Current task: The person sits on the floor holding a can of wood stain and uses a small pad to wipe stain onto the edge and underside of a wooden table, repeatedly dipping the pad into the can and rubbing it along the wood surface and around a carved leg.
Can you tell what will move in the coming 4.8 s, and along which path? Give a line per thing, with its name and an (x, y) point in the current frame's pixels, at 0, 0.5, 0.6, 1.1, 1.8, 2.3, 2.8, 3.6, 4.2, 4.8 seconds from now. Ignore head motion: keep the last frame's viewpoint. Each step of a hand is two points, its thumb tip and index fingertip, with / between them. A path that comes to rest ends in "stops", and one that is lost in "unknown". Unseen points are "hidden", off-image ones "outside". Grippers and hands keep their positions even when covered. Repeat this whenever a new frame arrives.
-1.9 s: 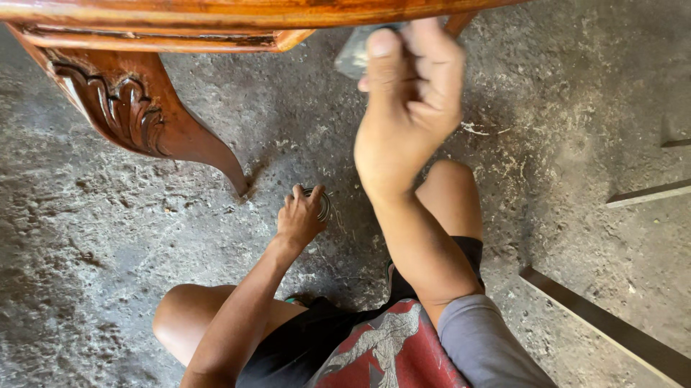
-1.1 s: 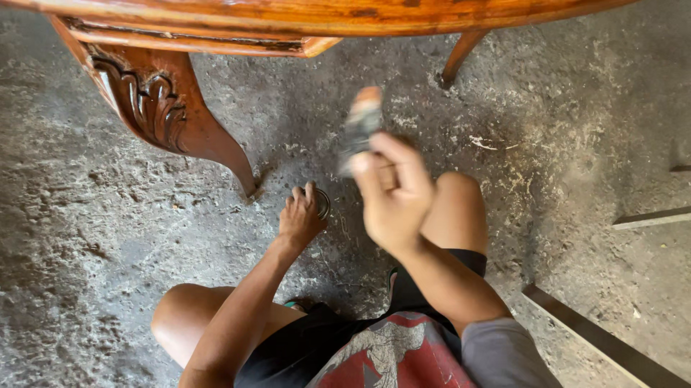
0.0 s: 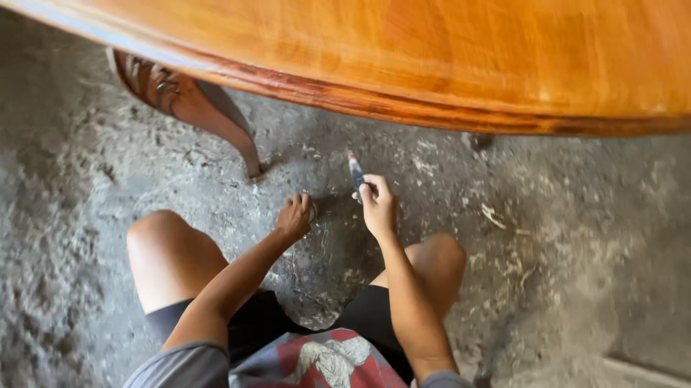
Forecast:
small metal putty blade: (356, 175) (349, 164) (340, 167) (338, 174) (312, 209) (303, 210) (319, 217) (415, 208) (512, 155) (517, 132)
round metal can lid: (309, 209) (307, 207) (306, 207) (304, 206) (277, 187) (272, 185) (263, 191) (304, 211) (310, 215) (313, 220)
small tin can of wood stain: hidden hidden hidden hidden (301, 212) (301, 212) (301, 212) (307, 215) (314, 217) (316, 222)
left hand: (306, 221)/(308, 191) (305, 213)/(305, 182) (304, 207)/(310, 173) (306, 219)/(315, 178) (297, 204)/(277, 167) (290, 203)/(278, 164) (281, 206)/(268, 171) (320, 230)/(322, 191) (315, 235)/(313, 193) (322, 239)/(308, 193)
right hand: (364, 184)/(365, 177) (356, 173)/(353, 164) (349, 175)/(346, 167) (342, 179)/(341, 168) (310, 205)/(310, 198) (301, 203)/(300, 197) (318, 218)/(315, 210) (425, 210)/(437, 206) (500, 158)/(530, 140) (504, 108)/(519, 100)

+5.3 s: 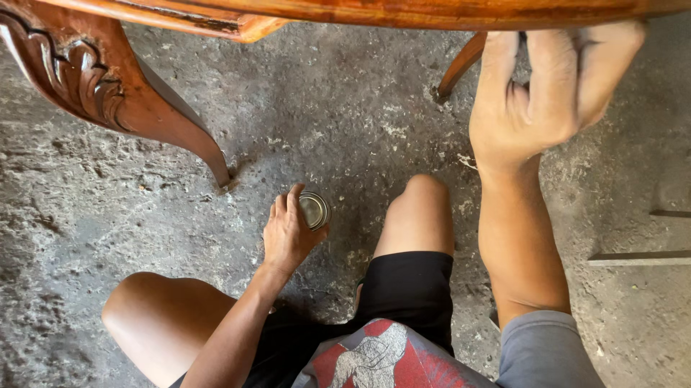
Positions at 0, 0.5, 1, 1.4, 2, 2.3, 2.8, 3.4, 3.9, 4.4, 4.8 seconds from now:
small metal putty blade: (521, 59) (560, 57) (603, 54) (622, 51) (647, 40) (618, 47) (576, 72) (657, 53) (584, 53) (588, 74) (624, 47)
round metal can lid: (310, 211) (308, 211) (308, 212) (305, 211) (306, 210) (309, 209) (308, 208) (317, 210) (314, 205) (305, 205) (304, 197)
small tin can of wood stain: (314, 212) (313, 212) (311, 213) (308, 212) (309, 211) (312, 210) (311, 209) (320, 211) (318, 206) (309, 206) (308, 199)
left hand: (324, 231)/(300, 184) (323, 229)/(298, 183) (321, 232)/(296, 184) (320, 230)/(294, 182) (319, 231)/(292, 183) (324, 228)/(299, 182) (322, 227)/(298, 179) (331, 228)/(306, 181) (328, 225)/(305, 177) (322, 218)/(295, 175) (320, 212)/(292, 168)
right hand: (508, 14)/outside (551, 3)/outside (546, 36)/(561, 7) (564, 26)/outside (597, 15)/outside (561, 45)/(583, 4) (533, 41)/(550, 4) (604, 49)/(608, 15) (539, 43)/(534, 3) (558, 64)/(576, 29) (573, 46)/(582, 8)

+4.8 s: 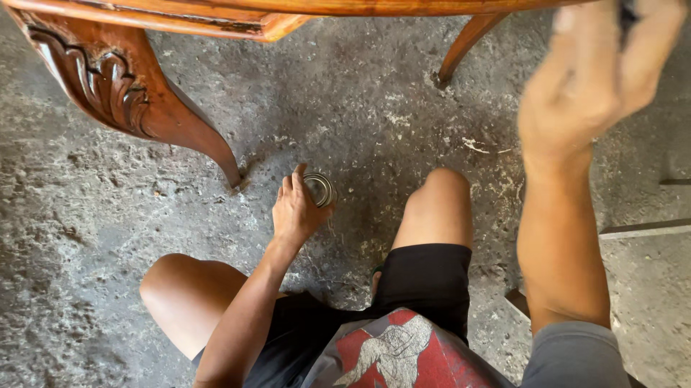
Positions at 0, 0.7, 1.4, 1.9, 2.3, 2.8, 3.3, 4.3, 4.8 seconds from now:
small metal putty blade: (627, 15) (467, 56) (456, 60) (404, 67) (553, 53) (593, 27) (634, 1) (616, 17) (615, 14)
round metal can lid: (315, 191) (307, 189) (304, 187) (306, 188) (300, 194) (313, 216) (308, 218) (314, 214) (318, 211)
small tin can of wood stain: (320, 192) (312, 191) (308, 189) (311, 190) (305, 196) (323, 217) (321, 218) (327, 214) (330, 211)
left hand: (333, 204)/(301, 162) (325, 202)/(293, 160) (321, 202)/(289, 159) (323, 202)/(290, 160) (320, 210)/(288, 167) (332, 231)/(298, 189) (329, 230)/(295, 193) (334, 226)/(301, 189) (337, 227)/(305, 186)
right hand: (577, 18)/outside (503, 45)/(497, 41) (486, 50)/(485, 37) (435, 62)/(434, 54) (549, 57)/(565, 45) (588, 6)/outside outside (563, 6)/outside (564, 3)/outside

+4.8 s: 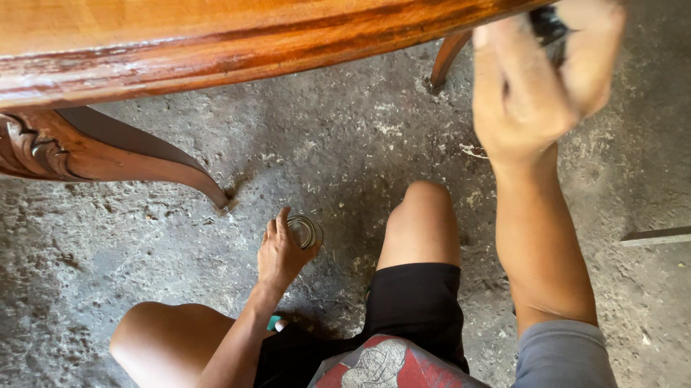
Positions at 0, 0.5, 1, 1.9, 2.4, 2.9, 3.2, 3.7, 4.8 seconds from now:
small metal putty blade: (546, 24) (582, 16) (618, 9) outside (366, 178) (304, 231) (303, 235) (303, 241) (391, 178)
round metal can lid: (298, 232) (297, 233) (295, 232) (295, 229) (291, 221) (260, 214) (265, 219) hidden hidden
small tin can of wood stain: (308, 233) (306, 234) (305, 233) (302, 231) (296, 222) (284, 229) (284, 229) (284, 229) hidden
left hand: (318, 247)/(285, 207) (317, 246)/(283, 207) (317, 245)/(281, 208) (314, 241)/(280, 205) (308, 232)/(289, 202) (278, 204)/(257, 201) (278, 210)/(255, 206) (269, 207)/(258, 203) (311, 232)/(302, 199)
right hand: (493, 14)/(495, 5) outside (564, 6)/(558, 1) outside (369, 192)/(370, 180) (308, 228)/(299, 221) (309, 233)/(297, 225) (314, 245)/(293, 234) (388, 197)/(391, 182)

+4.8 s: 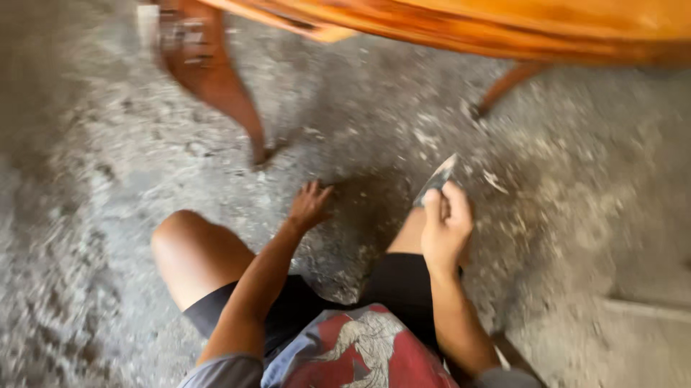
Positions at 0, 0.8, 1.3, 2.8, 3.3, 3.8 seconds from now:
small metal putty blade: (437, 179) (526, 80) (492, 86) (317, 204) (323, 211) hidden
round metal can lid: hidden (324, 194) (322, 190) (290, 192) stops
small tin can of wood stain: hidden (338, 199) (334, 195) (310, 199) stops
left hand: (334, 210)/(336, 178) (336, 211)/(335, 179) (334, 206)/(331, 175) (313, 188)/(272, 178) stops
right hand: (430, 194)/(436, 183) (564, 73)/(561, 70) (512, 88)/(527, 73) (325, 208)/(316, 198) (324, 217)/(314, 207) (330, 220)/(330, 222)

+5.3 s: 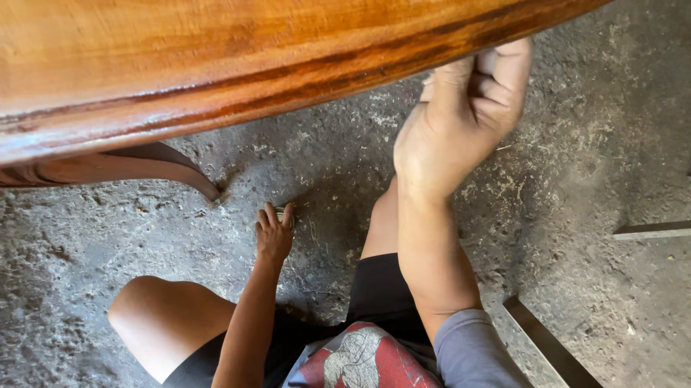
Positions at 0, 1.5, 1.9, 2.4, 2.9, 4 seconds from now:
small metal putty blade: hidden (418, 71) (339, 99) (268, 98) (186, 84) (276, 224)
left hand: (291, 227)/(289, 197) (288, 223)/(289, 196) (286, 220)/(290, 194) (287, 223)/(290, 195) (286, 220)/(285, 198) (236, 206)/(241, 213)
right hand: (447, 45)/(457, 40) (465, 40)/(475, 23) (363, 73)/(373, 58) (295, 92)/(316, 67) (192, 84)/(210, 55) (272, 219)/(271, 215)

